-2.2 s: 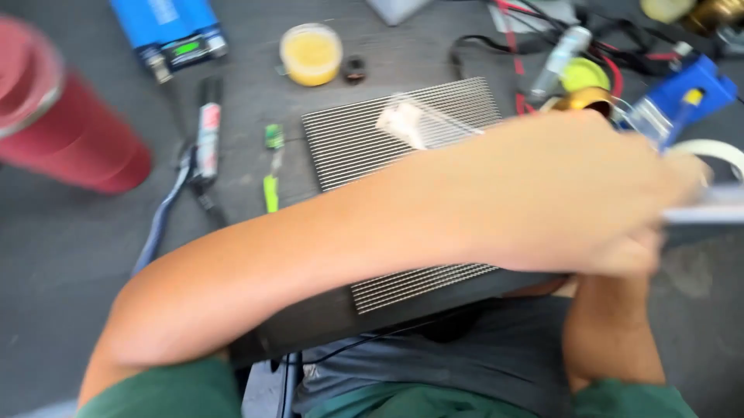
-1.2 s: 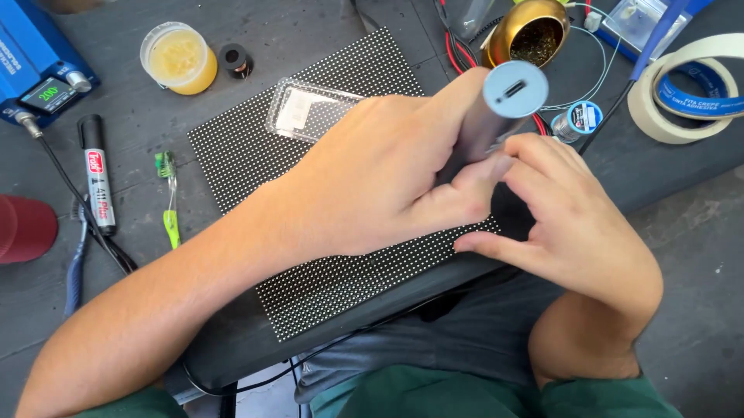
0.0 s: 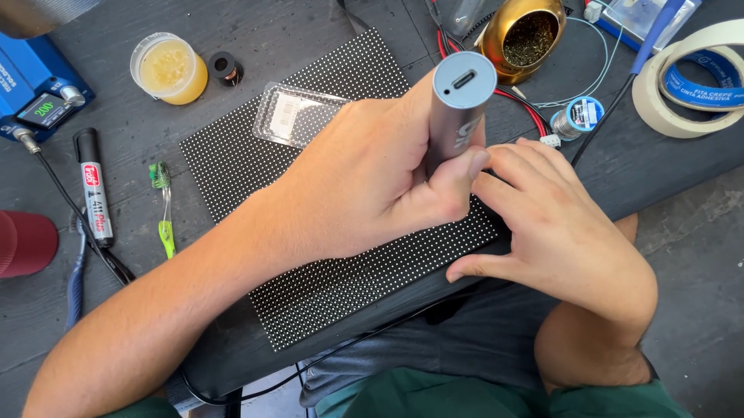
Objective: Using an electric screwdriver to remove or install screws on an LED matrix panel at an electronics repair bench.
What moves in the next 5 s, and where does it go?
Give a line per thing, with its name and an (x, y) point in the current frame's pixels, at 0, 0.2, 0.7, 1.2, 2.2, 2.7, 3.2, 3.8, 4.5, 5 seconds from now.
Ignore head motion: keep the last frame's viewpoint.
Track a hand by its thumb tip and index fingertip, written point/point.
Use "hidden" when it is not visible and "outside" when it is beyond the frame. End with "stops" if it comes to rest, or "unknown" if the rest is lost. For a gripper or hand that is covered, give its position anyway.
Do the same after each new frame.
gray electric screwdriver: (456, 118) (460, 125) (454, 127) (454, 123) (456, 129) (453, 143) (427, 154) (461, 170) (483, 212) (483, 227)
left hand: (478, 162)/(455, 144) (469, 172)/(463, 149) (466, 171)/(462, 154) (462, 171)/(459, 152) (469, 173)/(449, 145) (475, 186)/(459, 137) (447, 201)/(446, 129) (490, 215)/(470, 201) (509, 247)/(489, 238) (504, 260)/(491, 245)
right hand: (446, 280)/(472, 201) (447, 274)/(469, 199) (448, 274)/(464, 194) (441, 248)/(463, 192) (447, 206)/(474, 193) (442, 189)/(466, 194) (452, 146)/(470, 154) (473, 273)/(495, 208) (468, 240)/(502, 228) (458, 248)/(498, 229)

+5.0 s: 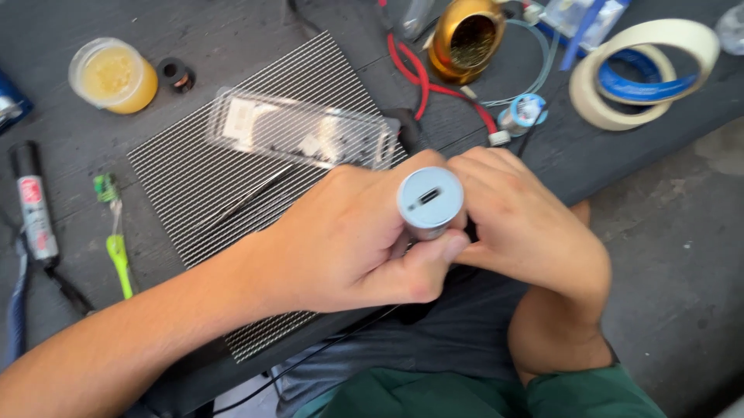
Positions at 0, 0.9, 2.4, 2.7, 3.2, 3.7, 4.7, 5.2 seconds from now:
gray electric screwdriver: (430, 211) (385, 213) (399, 224) (399, 227) (391, 233) (253, 162) (433, 180) (431, 185)
left hand: (451, 242)/(438, 229) (429, 238)/(442, 233) (450, 248)/(455, 242) (447, 253)/(453, 246) (451, 261)/(458, 241) (369, 201)/(350, 199) (473, 208)/(473, 204) (480, 216)/(477, 206)
right hand: (418, 238)/(455, 217) (443, 261)/(438, 199) (449, 264)/(457, 219) (448, 257)/(459, 241) (446, 253)/(455, 245) (393, 138)/(405, 141) (435, 234)/(470, 221) (433, 234)/(473, 222)

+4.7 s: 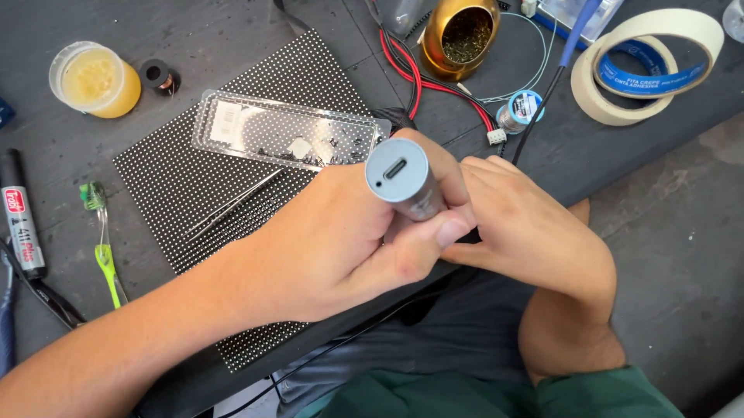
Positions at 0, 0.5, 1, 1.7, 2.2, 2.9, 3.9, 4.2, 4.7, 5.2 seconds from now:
gray electric screwdriver: (409, 188) (409, 194) (411, 197) (444, 198) (442, 187) (440, 196) (432, 204) (438, 208) (416, 201) (399, 212)
left hand: (450, 219)/(453, 212) (459, 226)/(458, 214) (457, 229)/(458, 217) (488, 242)/(483, 230) (478, 227)/(485, 229) (482, 232)/(487, 234) (478, 234)/(486, 231) (487, 243)/(490, 238) (475, 241)/(478, 233) (475, 247)/(460, 231)
right hand: (424, 237)/(460, 223) (422, 238)/(462, 225) (420, 235)/(459, 225) (430, 245)/(458, 229) (432, 263)/(453, 227) (435, 259)/(461, 235) (458, 264)/(466, 243) (456, 258)/(467, 244) (456, 260)/(476, 249) (453, 248)/(462, 243)

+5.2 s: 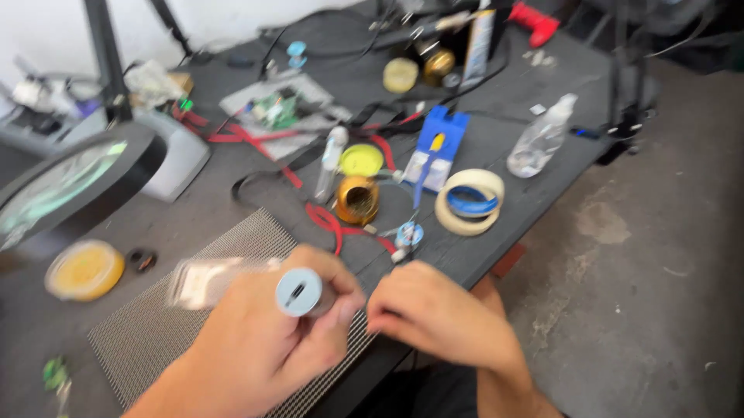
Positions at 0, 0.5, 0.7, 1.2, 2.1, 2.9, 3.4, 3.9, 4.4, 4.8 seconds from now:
gray electric screwdriver: (309, 295) (293, 275) (278, 241) (319, 248) (335, 261) (339, 264) (338, 264) (328, 270) (326, 276) (328, 276)
left hand: (349, 303)/(346, 301) (294, 303)/(267, 276) (294, 286)/(261, 260) (337, 269)/(325, 269) (355, 278)/(351, 280) (357, 286)/(353, 282) (357, 286)/(353, 281) (361, 292)/(361, 289) (361, 296)/(370, 302) (362, 294)/(374, 301)
right hand: (367, 328)/(376, 326) (328, 279)/(330, 274) (322, 259)/(315, 249) (364, 318)/(366, 292) (364, 362)/(385, 322) (361, 362)/(374, 325) (363, 355)/(375, 329) (365, 359)/(373, 317) (372, 361)/(384, 322) (366, 332)/(385, 320)

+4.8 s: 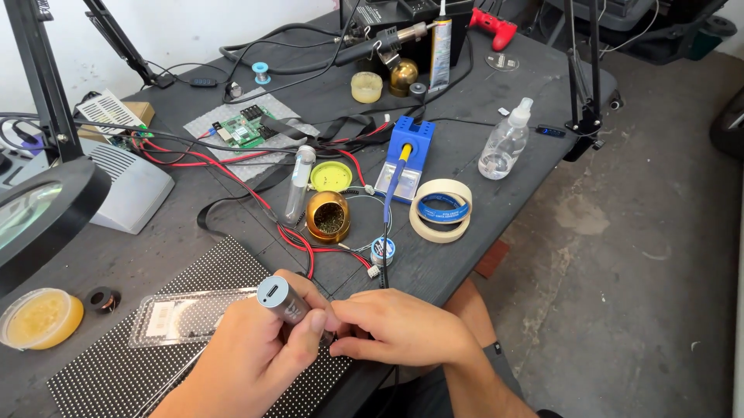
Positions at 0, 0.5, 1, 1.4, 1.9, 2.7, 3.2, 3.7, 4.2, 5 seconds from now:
gray electric screwdriver: (285, 302) (266, 290) (206, 291) (215, 288) (270, 273) (279, 278) stops
left hand: (319, 317)/(334, 322) (298, 309)/(298, 317) (219, 323)/(200, 309) (223, 327)/(195, 300) (285, 294)/(272, 289) (296, 296)/(293, 280) (295, 293)/(283, 289) (295, 293)/(288, 284) (295, 293)/(283, 289) (290, 296)/(288, 279)
right hand: (332, 354)/(351, 339) (309, 349)/(313, 334) (320, 306)/(325, 306) (330, 301)/(335, 301) (333, 328)/(333, 309) (335, 377)/(354, 333) (340, 389)/(354, 337) (339, 389)/(347, 335) stops

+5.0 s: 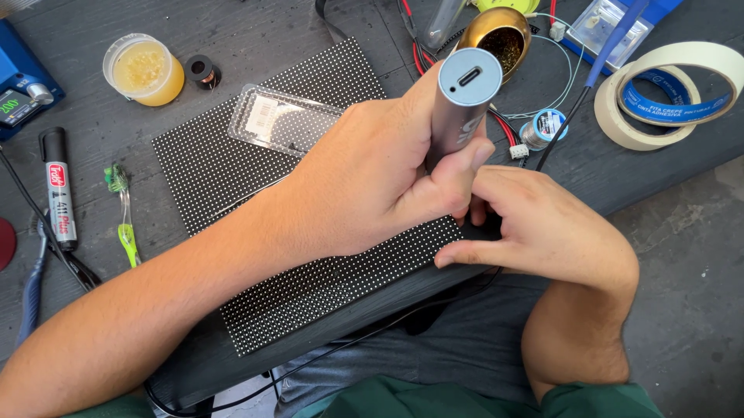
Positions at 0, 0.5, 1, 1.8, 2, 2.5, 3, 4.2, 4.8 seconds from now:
gray electric screwdriver: (458, 113) (446, 93) (439, 73) (438, 46) (440, 54) (427, 69) (416, 55) (417, 65) (417, 68)
clear plastic tray: (291, 123) (291, 123) (291, 123) (291, 123) (257, 132) (263, 149) stops
left hand: (477, 151)/(469, 124) (472, 136)/(439, 121) (457, 132)/(437, 40) (444, 120)/(416, 5) (445, 124)/(410, 40) (455, 116)/(420, 98) (450, 93)/(414, 106) (447, 105)/(413, 114) (449, 106)/(414, 117)
right hand: (438, 267)/(472, 223) (441, 200)/(455, 193) (436, 185)/(432, 143) (415, 134)/(422, 127) (428, 140)/(435, 132) (460, 177)/(472, 173) (420, 233)/(437, 182) (397, 204)/(465, 218) (397, 203)/(468, 222)

